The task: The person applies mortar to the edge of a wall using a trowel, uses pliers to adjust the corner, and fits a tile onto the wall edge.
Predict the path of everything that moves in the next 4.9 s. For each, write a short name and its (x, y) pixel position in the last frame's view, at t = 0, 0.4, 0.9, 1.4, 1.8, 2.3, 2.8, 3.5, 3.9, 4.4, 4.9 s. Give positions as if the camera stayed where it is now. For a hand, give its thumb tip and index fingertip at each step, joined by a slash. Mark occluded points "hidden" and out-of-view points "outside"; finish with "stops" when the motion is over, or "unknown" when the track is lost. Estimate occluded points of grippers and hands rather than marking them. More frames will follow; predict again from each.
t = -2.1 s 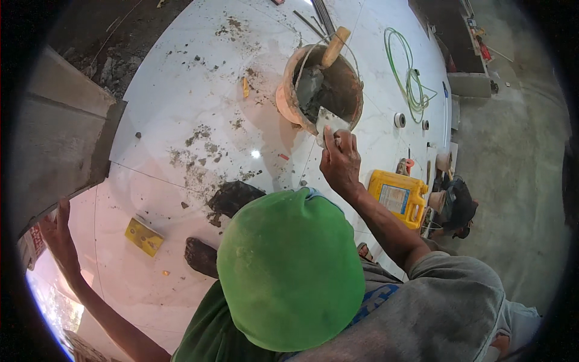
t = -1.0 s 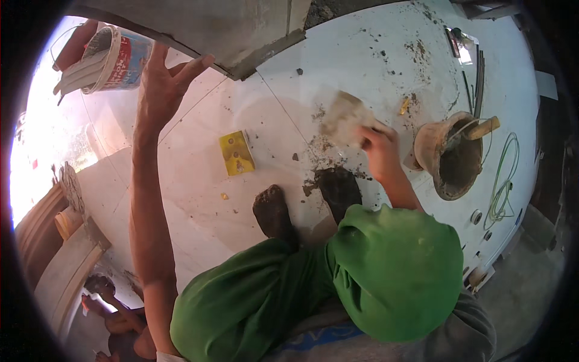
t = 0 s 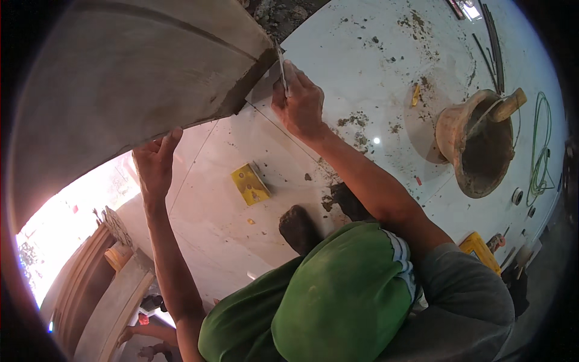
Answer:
flat metal scraper trowel: (282, 71) (255, 88) (253, 91) (264, 80) (318, 67) (327, 80) (325, 145) (488, 142) (504, 177) (477, 179) (416, 154)
left hand: (174, 125)/(171, 123) (175, 128)/(168, 122) (173, 132)/(164, 123) (175, 131)/(168, 124) (172, 137)/(160, 126) (161, 158)/(146, 147) (162, 164)/(147, 151) (159, 134)/(153, 123) (157, 134)/(152, 125) (163, 130)/(160, 119) (178, 122)/(165, 111)
right hand: (278, 87)/(286, 62) (256, 111)/(266, 78) (262, 110)/(269, 78) (263, 114)/(271, 79) (321, 82)/(322, 67) (340, 78)/(333, 85) (335, 138)/(333, 142) (495, 159)/(494, 156) (502, 169)/(505, 173) (487, 170)/(484, 166) (448, 151)/(436, 124)

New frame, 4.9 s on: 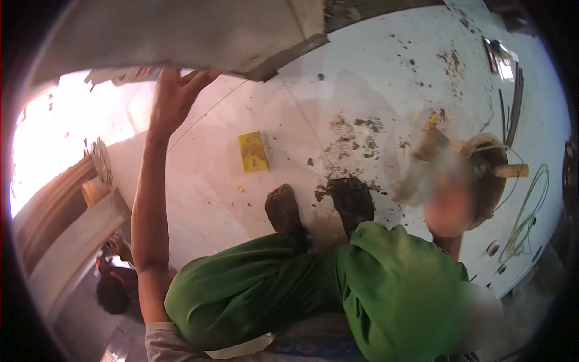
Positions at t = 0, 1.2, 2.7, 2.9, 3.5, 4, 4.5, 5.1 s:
flat metal scraper trowel: (420, 172) (349, 166) (325, 192) (327, 192) (331, 197) (327, 200) (328, 199) (322, 197)
left hand: (215, 68)/(205, 54) (255, 61)/(216, 24) (261, 55)/(247, 46) (264, 52)/(249, 38) (266, 55)/(234, 21) (263, 55)/(226, 20) (264, 55)/(229, 21) (244, 65)/(214, 28)
right hand: (448, 178)/(445, 152) (342, 158)/(354, 135) (320, 184)/(329, 176) (321, 185)/(329, 176) (329, 186)/(334, 179) (326, 193)/(329, 185) (326, 192)/(331, 182) (324, 184)/(332, 176)

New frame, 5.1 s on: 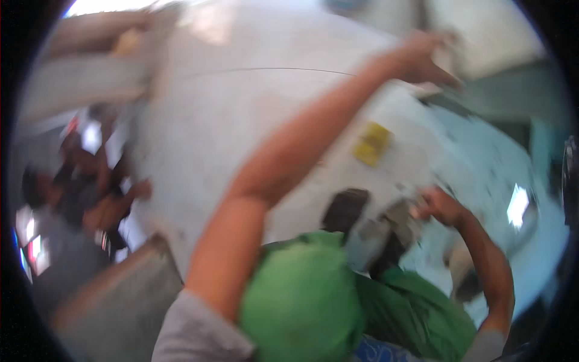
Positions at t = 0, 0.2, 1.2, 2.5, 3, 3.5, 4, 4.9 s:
flat metal scraper trowel: (398, 223) (411, 183) (432, 114) (450, 131) (441, 117) (437, 106) (424, 113) (441, 116)
left hand: (453, 92)/(448, 42) (454, 76)/(439, 20) (461, 81)/(451, 29) (462, 80)/(453, 29) (468, 85)/(458, 33) (464, 83)/(456, 30) (464, 84)/(451, 22) (464, 83)/(453, 30)
right hand: (412, 215)/(414, 211) (421, 181)/(415, 174) (432, 120)/(427, 121) (460, 137)/(457, 132) (453, 125)/(452, 119) (453, 106)/(449, 103) (434, 118)/(433, 115) (455, 119)/(452, 115)

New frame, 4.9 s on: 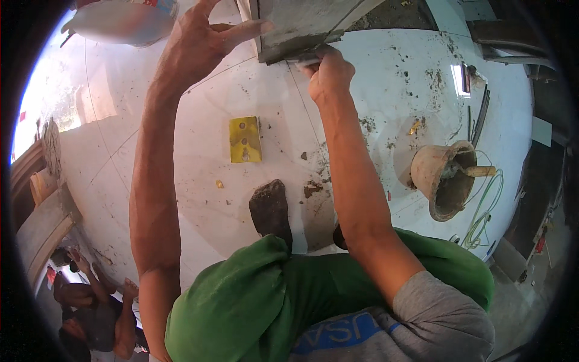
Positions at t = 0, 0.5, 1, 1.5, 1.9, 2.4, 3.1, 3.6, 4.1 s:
flat metal scraper trowel: (306, 57) (329, 67) (299, 63) (304, 66) (282, 68) (294, 55) (297, 68) (305, 53) (295, 71)
right hand: (321, 50)/(319, 47) (344, 66)/(341, 65) (311, 59)/(310, 59) (320, 67)/(316, 64) (294, 64)/(295, 63) (316, 55)/(314, 49) (315, 62)/(310, 59) (326, 51)/(319, 42) (312, 69)/(311, 65)

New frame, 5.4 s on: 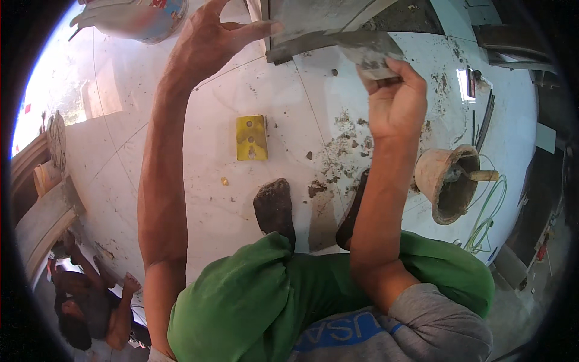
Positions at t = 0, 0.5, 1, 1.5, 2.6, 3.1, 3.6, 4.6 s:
flat metal scraper trowel: (371, 52) (411, 65) (408, 66) (453, 42) (426, 147) (407, 133) hidden hidden
left hand: (278, 19)/outside (285, 17)/outside (281, 32)/outside (268, 81)/(254, 64) (244, 138)/(236, 143) (304, 183)/(286, 197) (290, 247)/(288, 244) (175, 271)/(169, 276)
right hand: (393, 59)/(387, 50) (429, 76)/(426, 68) (425, 76)/(423, 68) (455, 43)/(459, 39) (428, 158)/(428, 150) (423, 150)/(423, 138) (384, 95)/(384, 87) (158, 187)/(144, 184)

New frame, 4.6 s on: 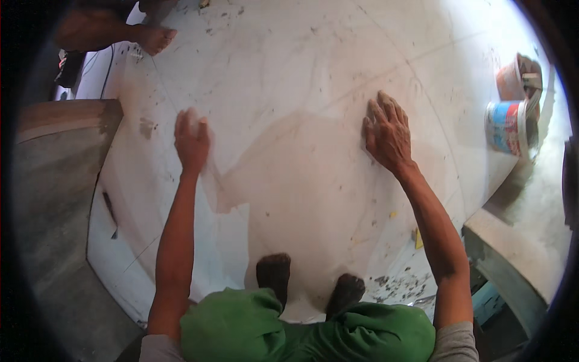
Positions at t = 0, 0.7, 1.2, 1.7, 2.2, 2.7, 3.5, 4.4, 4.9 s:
left hand: (207, 122)/(192, 110) (194, 95)/(176, 96) (192, 93)/(177, 97) (191, 94)/(177, 98) (192, 95)/(177, 97) (192, 96)/(177, 98) (189, 98)/(175, 100) (201, 96)/(180, 94) (267, 285)/(277, 269)
right hand: (371, 123)/(374, 101) (368, 89)/(377, 65) (368, 92)/(378, 68) (366, 92)/(378, 69) (367, 91)/(377, 66) (366, 92)/(376, 67) (368, 87)/(376, 62) (327, 172)/(339, 140) (494, 280)/(496, 273)

